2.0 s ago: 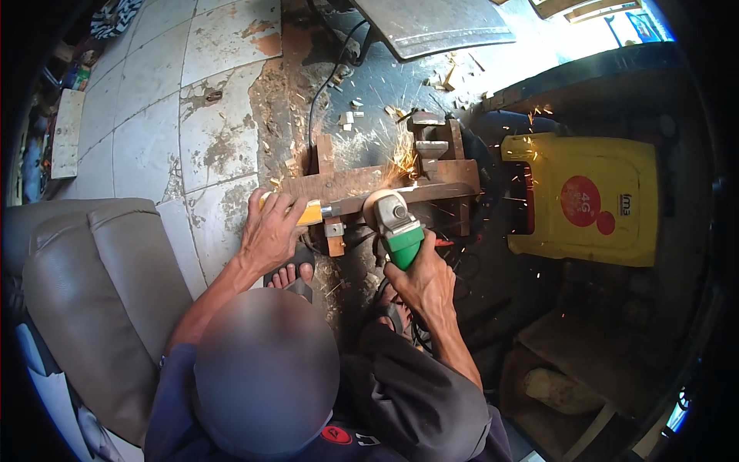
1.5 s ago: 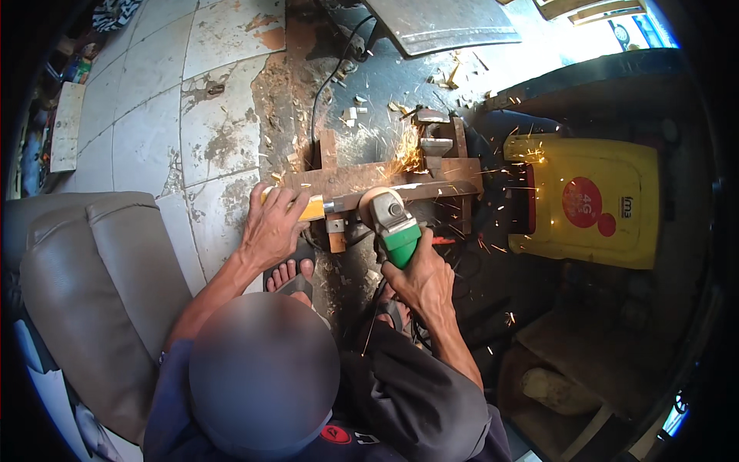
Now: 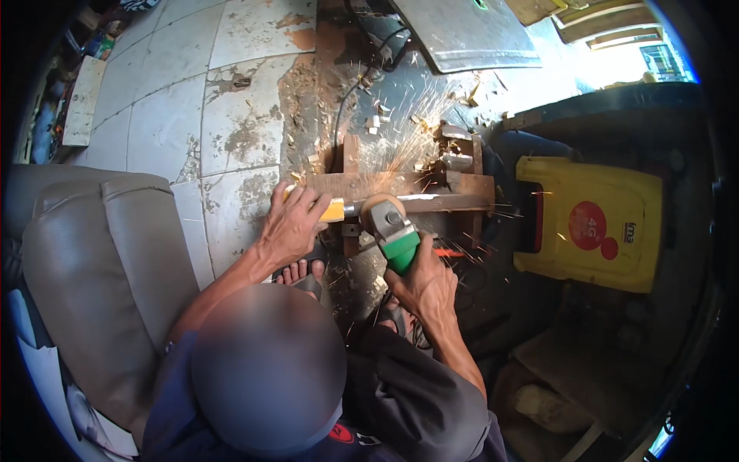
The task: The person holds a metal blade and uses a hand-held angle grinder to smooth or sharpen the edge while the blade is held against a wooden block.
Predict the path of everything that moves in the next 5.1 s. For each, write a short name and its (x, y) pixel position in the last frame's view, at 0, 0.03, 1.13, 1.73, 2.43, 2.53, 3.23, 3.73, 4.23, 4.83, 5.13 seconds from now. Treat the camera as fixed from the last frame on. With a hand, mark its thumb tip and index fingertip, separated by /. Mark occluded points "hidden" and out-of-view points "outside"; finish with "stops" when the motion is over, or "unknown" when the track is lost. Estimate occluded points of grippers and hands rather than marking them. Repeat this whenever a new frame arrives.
green angle grinder: (395, 233) (396, 236) (399, 223) (393, 222) (403, 222) (396, 222) (395, 240) (400, 240) (399, 241) (407, 233) (410, 240)
right hand: (391, 276)/(420, 243) (392, 276)/(421, 243) (391, 263)/(423, 228) (389, 262)/(421, 228) (391, 261)/(426, 231) (390, 261)/(423, 231) (389, 280)/(421, 248) (393, 277)/(423, 252) (394, 278)/(423, 252) (399, 273)/(430, 246) (401, 276)/(433, 249)

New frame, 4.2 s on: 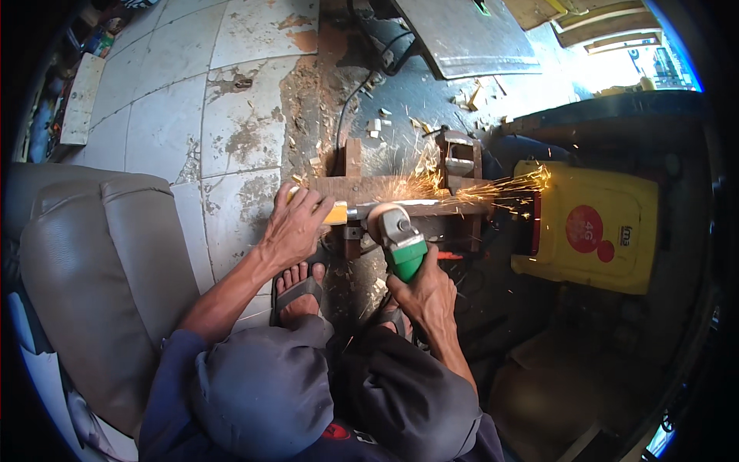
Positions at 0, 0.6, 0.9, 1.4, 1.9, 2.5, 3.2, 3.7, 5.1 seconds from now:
green angle grinder: (401, 240) (408, 232) (411, 239) (415, 240) (422, 241) (431, 231) (440, 233) (446, 235) (458, 235)
right hand: (395, 277)/(424, 252) (401, 272)/(431, 245) (403, 276)/(434, 248) (406, 275)/(436, 252) (410, 271)/(440, 254) (417, 264)/(447, 245) (425, 264)/(455, 249) (430, 264)/(458, 251) (442, 260)/(468, 250)

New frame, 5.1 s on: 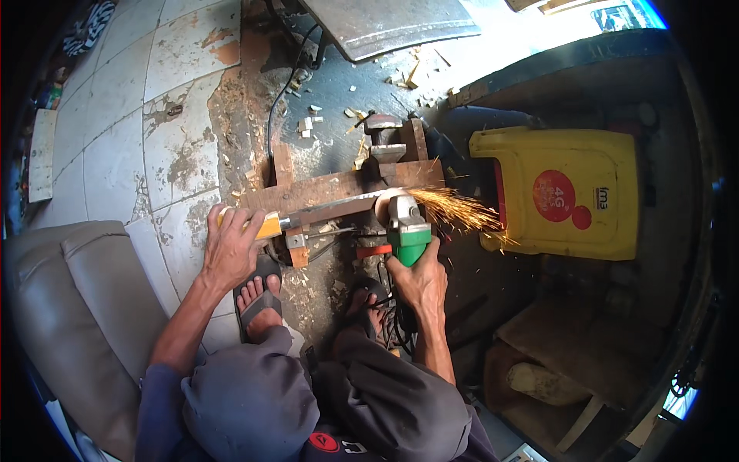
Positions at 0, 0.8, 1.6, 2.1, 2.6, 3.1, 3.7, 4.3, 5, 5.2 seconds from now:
green angle grinder: (408, 228) (407, 232) (400, 231) (395, 227) (384, 227) (373, 232) (360, 240) (360, 235) (348, 234) (344, 234)
right hand: (393, 257)/(423, 241) (392, 263)/(422, 249) (386, 261)/(417, 245) (382, 262)/(414, 242) (372, 264)/(404, 238) (365, 270)/(395, 240) (355, 276)/(384, 243) (355, 274)/(386, 240) (345, 276)/(375, 242) (343, 276)/(372, 242)

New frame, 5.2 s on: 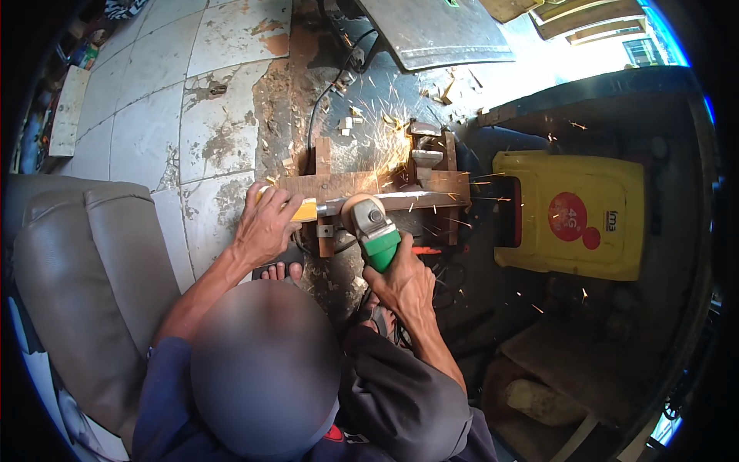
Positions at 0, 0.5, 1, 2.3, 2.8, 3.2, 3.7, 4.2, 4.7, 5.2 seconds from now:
green angle grinder: (375, 231) (368, 232) (377, 232) (396, 236) (402, 236) (405, 227) (386, 228) (376, 231) (372, 228) (367, 221)
right hand: (369, 271)/(400, 242) (365, 272)/(395, 241) (369, 271)/(400, 238) (386, 270)/(416, 248) (388, 268)/(420, 249) (391, 259)/(422, 242) (378, 268)/(409, 244) (370, 269)/(402, 239) (367, 268)/(398, 240) (361, 260)/(392, 228)

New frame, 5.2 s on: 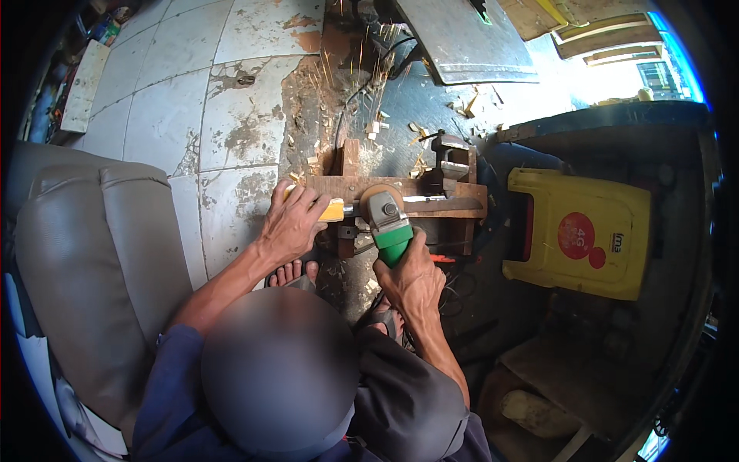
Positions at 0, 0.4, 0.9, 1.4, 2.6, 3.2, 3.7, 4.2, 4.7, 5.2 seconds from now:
green angle grinder: (389, 224) (391, 222) (389, 221) (398, 224) (390, 222) (392, 228) (395, 231) (417, 236) (397, 229) (417, 241)
left hand: (319, 225)/(326, 199) (322, 225)/(329, 198) (322, 224)/(326, 197) (320, 226)/(327, 197) (308, 216)/(318, 190) (304, 212)/(316, 188) stops
right hand: (380, 262)/(413, 233) (382, 260)/(413, 233) (381, 259)/(412, 236) (387, 258)/(419, 240) (380, 261)/(412, 239) (382, 264)/(416, 240) (384, 267)/(418, 243) (400, 269)/(432, 253) (382, 264)/(418, 241) (401, 272)/(433, 255)

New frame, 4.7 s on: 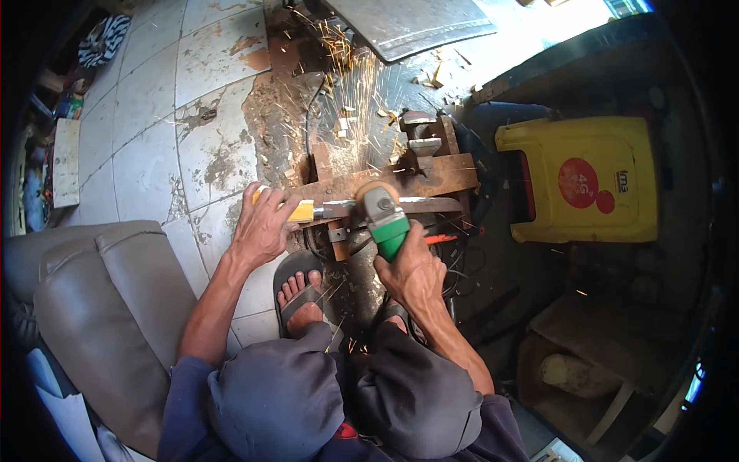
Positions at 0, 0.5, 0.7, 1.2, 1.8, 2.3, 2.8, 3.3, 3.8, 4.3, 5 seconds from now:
green angle grinder: (386, 219) (410, 226) (399, 236) (396, 232) (413, 230) (420, 232) (429, 230) (437, 226) (442, 223) (448, 222) (454, 224)
right hand: (379, 258)/(410, 226) (400, 262)/(430, 237) (393, 272)/(422, 244) (390, 269)/(419, 240) (404, 264)/(433, 239) (411, 263)/(440, 239) (417, 258)/(447, 239) (424, 255)/(451, 242) (428, 252)/(457, 240) (432, 251)/(460, 242) (440, 252)/(465, 244)

